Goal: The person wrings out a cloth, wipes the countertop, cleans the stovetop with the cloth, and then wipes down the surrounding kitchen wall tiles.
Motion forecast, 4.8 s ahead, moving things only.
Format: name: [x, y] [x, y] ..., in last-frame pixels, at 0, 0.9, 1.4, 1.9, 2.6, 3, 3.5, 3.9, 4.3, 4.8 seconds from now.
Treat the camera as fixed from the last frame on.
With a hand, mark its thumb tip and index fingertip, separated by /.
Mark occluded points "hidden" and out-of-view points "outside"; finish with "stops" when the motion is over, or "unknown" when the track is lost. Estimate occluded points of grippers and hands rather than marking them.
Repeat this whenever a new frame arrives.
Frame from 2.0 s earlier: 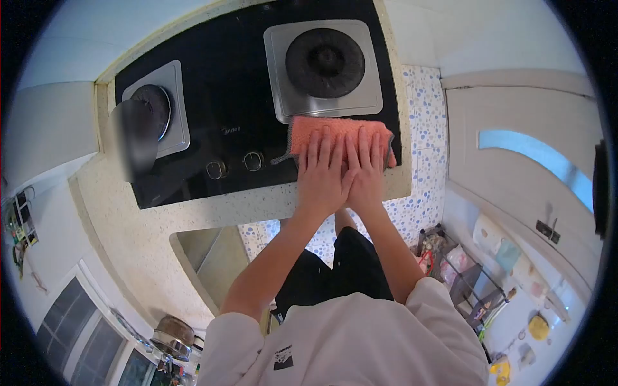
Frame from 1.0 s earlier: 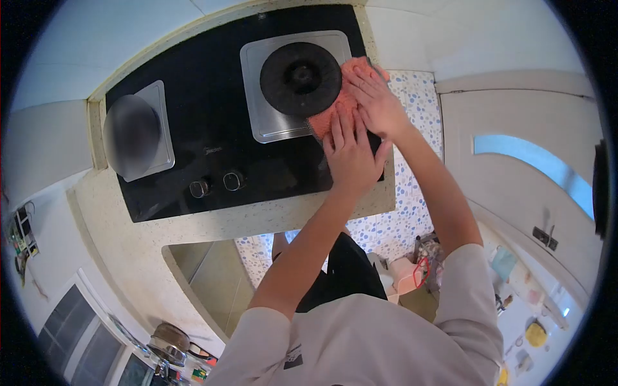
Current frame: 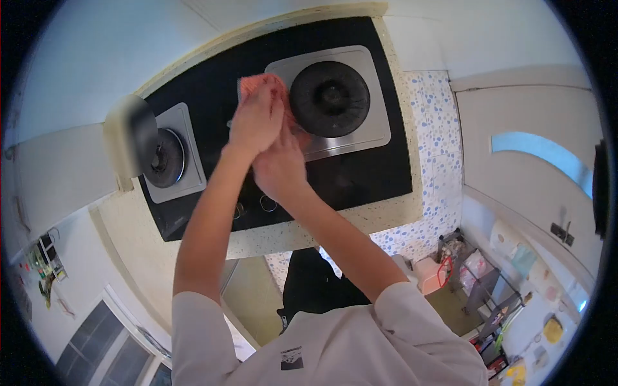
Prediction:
pink cleaning cloth with gray trim: [275, 106] [382, 72] [323, 158] [251, 156] [232, 58] [244, 169] [183, 100] [186, 159] [161, 199] [123, 149]
left hand: [277, 100]/[271, 85] [428, 121]/[413, 111] [370, 189]/[347, 154] [264, 170]/[253, 148] [239, 69]/[233, 54] [255, 197]/[244, 174] [198, 109]/[177, 106] [212, 187]/[190, 170] [171, 217]/[162, 200] [125, 158]/[127, 144]
right hand: [254, 154]/[259, 123] [358, 106]/[361, 77] [300, 204]/[305, 177] [280, 193]/[280, 164] [240, 67]/[240, 52] [265, 195]/[257, 174] [201, 105]/[183, 96] [196, 169]/[188, 156] [173, 216]/[164, 199] [135, 160]/[139, 153]

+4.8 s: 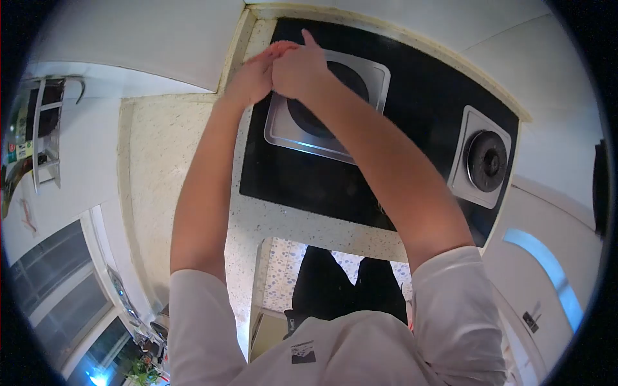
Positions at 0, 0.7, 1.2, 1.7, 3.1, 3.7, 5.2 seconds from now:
pink cleaning cloth with gray trim: [278, 50] [378, 89] [269, 169] [271, 198] [406, 224] [479, 215] [480, 209]
left hand: [284, 63]/[291, 50] [387, 123]/[386, 108] [276, 200]/[276, 172] [287, 224]/[283, 204] [395, 260]/[404, 241] [469, 245]/[484, 227] [473, 235]/[486, 213]
right hand: [283, 75]/[286, 70] [390, 127]/[387, 111] [286, 197]/[285, 177] [296, 222]/[293, 205] [405, 251]/[412, 234] [484, 234]/[490, 221] [480, 225]/[484, 210]

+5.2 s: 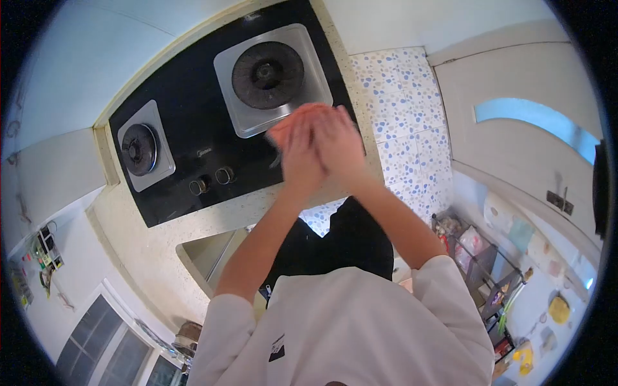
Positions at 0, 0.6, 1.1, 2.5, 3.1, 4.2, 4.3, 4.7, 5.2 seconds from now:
pink cleaning cloth with gray trim: [304, 123] [347, 148] [321, 159] [310, 16] [309, 29] [202, 219] [178, 228] [169, 246] [267, 198]
left hand: [329, 153]/[319, 121] [352, 183]/[349, 154] [327, 191]/[321, 162] [320, 41]/[318, 18] [333, 50]/[331, 27] [217, 239]/[204, 218] [194, 245]/[181, 228] [185, 257]/[168, 248] [283, 220]/[267, 196]
right hand: [319, 138]/[316, 118] [351, 169]/[349, 148] [325, 178]/[322, 157] [324, 28]/[318, 11] [332, 35]/[326, 21] [210, 235]/[196, 219] [185, 243]/[174, 229] [175, 269]/[163, 250] [276, 227]/[272, 193]

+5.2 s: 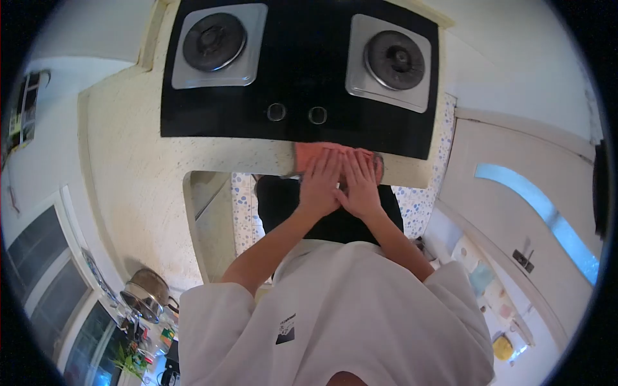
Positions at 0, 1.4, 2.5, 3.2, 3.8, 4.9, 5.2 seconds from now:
pink cleaning cloth with gray trim: [338, 158] [391, 148] hidden hidden hidden hidden hidden
left hand: [344, 185]/[340, 156] [365, 148]/[357, 131] unknown
right hand: [332, 189]/[345, 155] [416, 162]/[416, 148] unknown

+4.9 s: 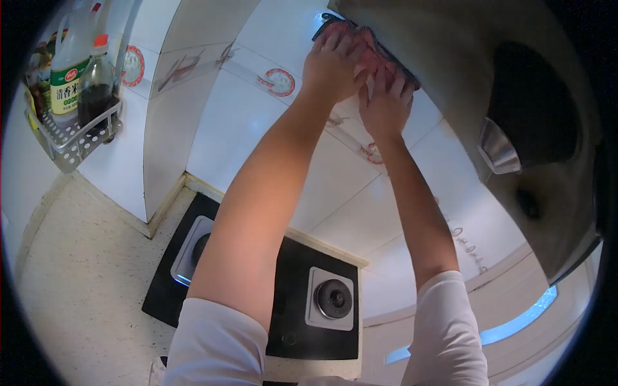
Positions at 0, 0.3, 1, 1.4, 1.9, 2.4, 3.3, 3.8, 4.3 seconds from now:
pink cleaning cloth with gray trim: [366, 54] [285, 140] [317, 16] [227, 156] [297, 2] [217, 163] [294, 229] [351, 256] [369, 258]
left hand: [363, 71]/[360, 43] [285, 158]/[275, 145] [316, 37]/[305, 13] [227, 170]/[217, 160] [295, 27]/[286, 8] [210, 181]/[201, 169] [302, 247]/[290, 242] [358, 272]/[349, 267] [367, 271]/[366, 257]
right hand: [360, 90]/[380, 69] [282, 183]/[292, 158] [314, 49]/[336, 26] [236, 194]/[243, 169] [295, 39]/[312, 13] [233, 192]/[232, 169] [310, 254]/[309, 237] [359, 270]/[363, 259] [367, 271]/[376, 263]

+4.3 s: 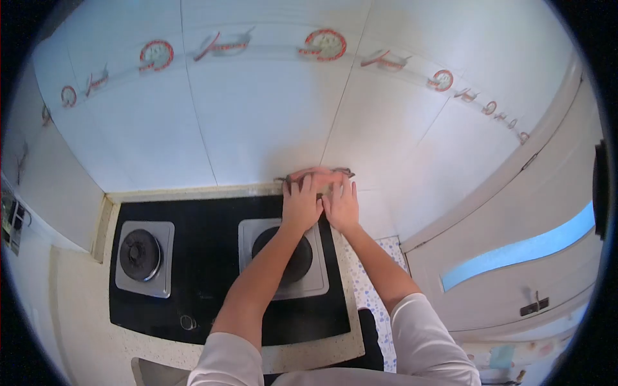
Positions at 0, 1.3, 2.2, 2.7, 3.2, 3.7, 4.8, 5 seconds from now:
pink cleaning cloth with gray trim: [318, 178] outside [283, 181] outside [235, 177] [134, 1] [82, 51] [88, 69]
left hand: [322, 198]/[312, 179] outside [252, 195]/[264, 178] outside [207, 191]/[213, 168] [106, 27]/outside [69, 66]/[62, 41] [77, 92]/[69, 69]
right hand: [326, 197]/[336, 181] outside [304, 203]/[306, 184] outside [270, 198]/[263, 182] outside [103, 33]/[98, 12] [119, 75]/[108, 55]

